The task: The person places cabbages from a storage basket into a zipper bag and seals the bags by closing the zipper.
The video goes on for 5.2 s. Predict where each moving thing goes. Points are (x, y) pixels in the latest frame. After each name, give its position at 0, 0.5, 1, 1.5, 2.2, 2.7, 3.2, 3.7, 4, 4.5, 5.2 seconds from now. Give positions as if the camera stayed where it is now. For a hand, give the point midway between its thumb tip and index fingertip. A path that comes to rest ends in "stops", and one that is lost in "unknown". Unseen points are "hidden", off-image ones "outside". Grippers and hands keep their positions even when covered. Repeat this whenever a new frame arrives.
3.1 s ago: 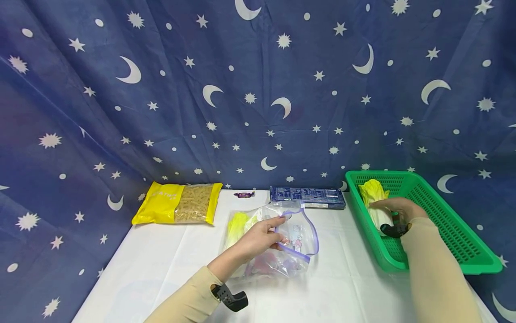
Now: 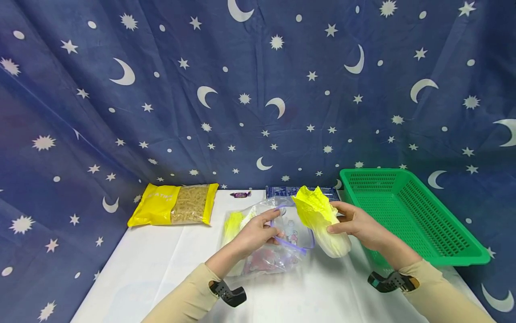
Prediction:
napa cabbage: (322, 223) (318, 232) (314, 236) (314, 237) (308, 237) (305, 235) (305, 241) (306, 239) (305, 235) (299, 234) (298, 236)
left hand: (280, 221) (280, 220) (280, 219) (282, 219) (285, 222) (286, 225) (285, 226) (288, 229) stops
right hand: (323, 216) (319, 227) (315, 232) (312, 232) (302, 233) (299, 228) (301, 236) (304, 230) (302, 227) (298, 226) (300, 233)

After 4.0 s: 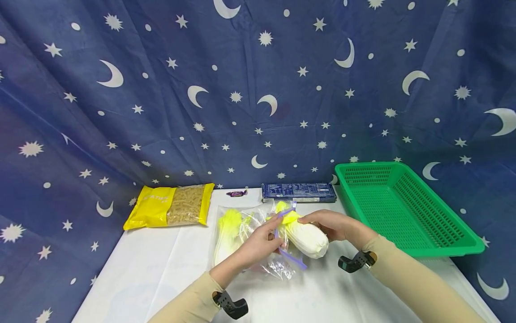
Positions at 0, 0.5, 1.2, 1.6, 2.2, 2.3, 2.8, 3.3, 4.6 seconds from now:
napa cabbage: (301, 232) (295, 231) (293, 233) (291, 234) (288, 231) (287, 229) (285, 229) (284, 226) (281, 224)
left hand: (283, 228) (283, 228) (281, 229) (280, 230) (279, 228) (279, 228) (278, 226) (275, 223) (274, 224)
right hand: (298, 224) (293, 223) (296, 230) (296, 233) (290, 232) (289, 231) (287, 233) (286, 233) (284, 228)

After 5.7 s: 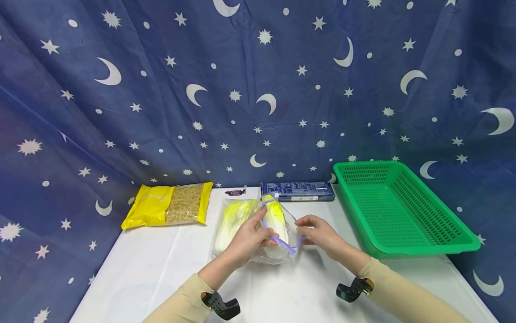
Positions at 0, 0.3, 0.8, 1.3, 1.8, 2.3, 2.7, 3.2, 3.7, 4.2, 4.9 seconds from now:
napa cabbage: (275, 225) (274, 226) (268, 224) (261, 212) (259, 203) (257, 204) (259, 213) (267, 212) (268, 217) stops
clear zipper bag with purple zip: (257, 231) (256, 232) (254, 232) (252, 227) (253, 219) (255, 216) (259, 216) (266, 213) stops
napa cabbage: (230, 228) (230, 228) (231, 233) (227, 240) (233, 237) (245, 240) (253, 244) (264, 241) (263, 242) (261, 241) (261, 235)
left hand: (269, 219) (267, 218) (253, 214) (240, 202) (237, 189) (236, 179) (238, 176) (245, 177) (250, 184) (248, 176) (243, 164)
right hand: (295, 227) (293, 229) (291, 220) (283, 204) (283, 190) (283, 176) (283, 173) (281, 168) (277, 171) (277, 187) (276, 207)

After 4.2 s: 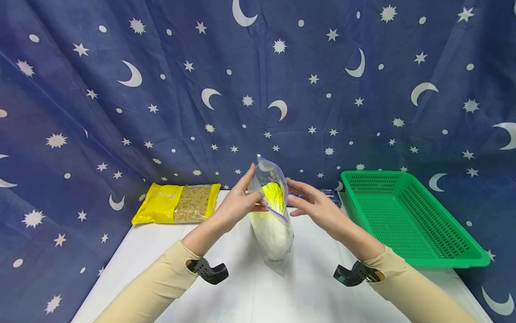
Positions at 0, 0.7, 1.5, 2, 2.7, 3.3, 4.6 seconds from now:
napa cabbage: (275, 220) (278, 218) (279, 217) (279, 217) (281, 210) (284, 206) (283, 213)
clear zipper bag with purple zip: (272, 216) (274, 215) (275, 215) (278, 213) (280, 206) (281, 202) (279, 209)
napa cabbage: (269, 241) (269, 235) (269, 234) (270, 233) (273, 231) (278, 226) (276, 235)
left hand: (258, 179) (253, 167) (261, 160) (256, 165) (242, 169) (237, 172) (233, 183)
right hand: (286, 190) (284, 210) (287, 210) (302, 202) (319, 182) (322, 172) (320, 170)

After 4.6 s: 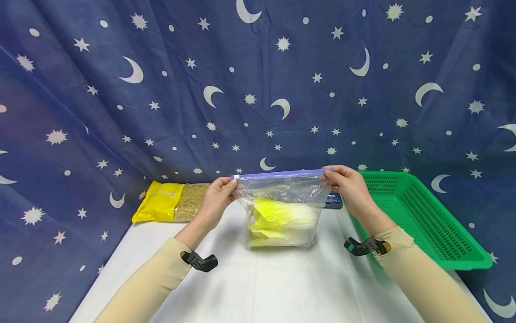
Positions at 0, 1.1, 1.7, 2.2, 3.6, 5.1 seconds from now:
right hand: (323, 170) (243, 173) (237, 180) (236, 181) (245, 183) (265, 180)

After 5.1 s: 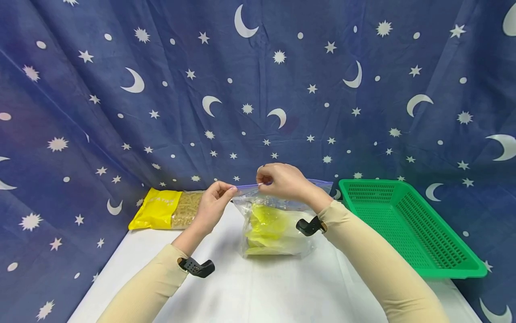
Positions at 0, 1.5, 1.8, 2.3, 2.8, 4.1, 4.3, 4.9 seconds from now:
napa cabbage: (279, 220) (280, 220) (281, 220) (281, 220) (280, 220) (274, 201) (272, 203) (267, 222)
clear zipper bag with purple zip: (279, 219) (278, 219) (278, 219) (279, 218) (278, 218) (271, 198) (269, 200) (266, 219)
napa cabbage: (276, 244) (276, 245) (277, 245) (277, 244) (276, 244) (270, 218) stops
left hand: (235, 189) (230, 189) (230, 189) (230, 189) (230, 189) (226, 173) (223, 179) (219, 214)
right hand: (262, 187) (295, 184) (302, 183) (315, 183) (320, 183) (311, 173) (308, 178) (315, 213)

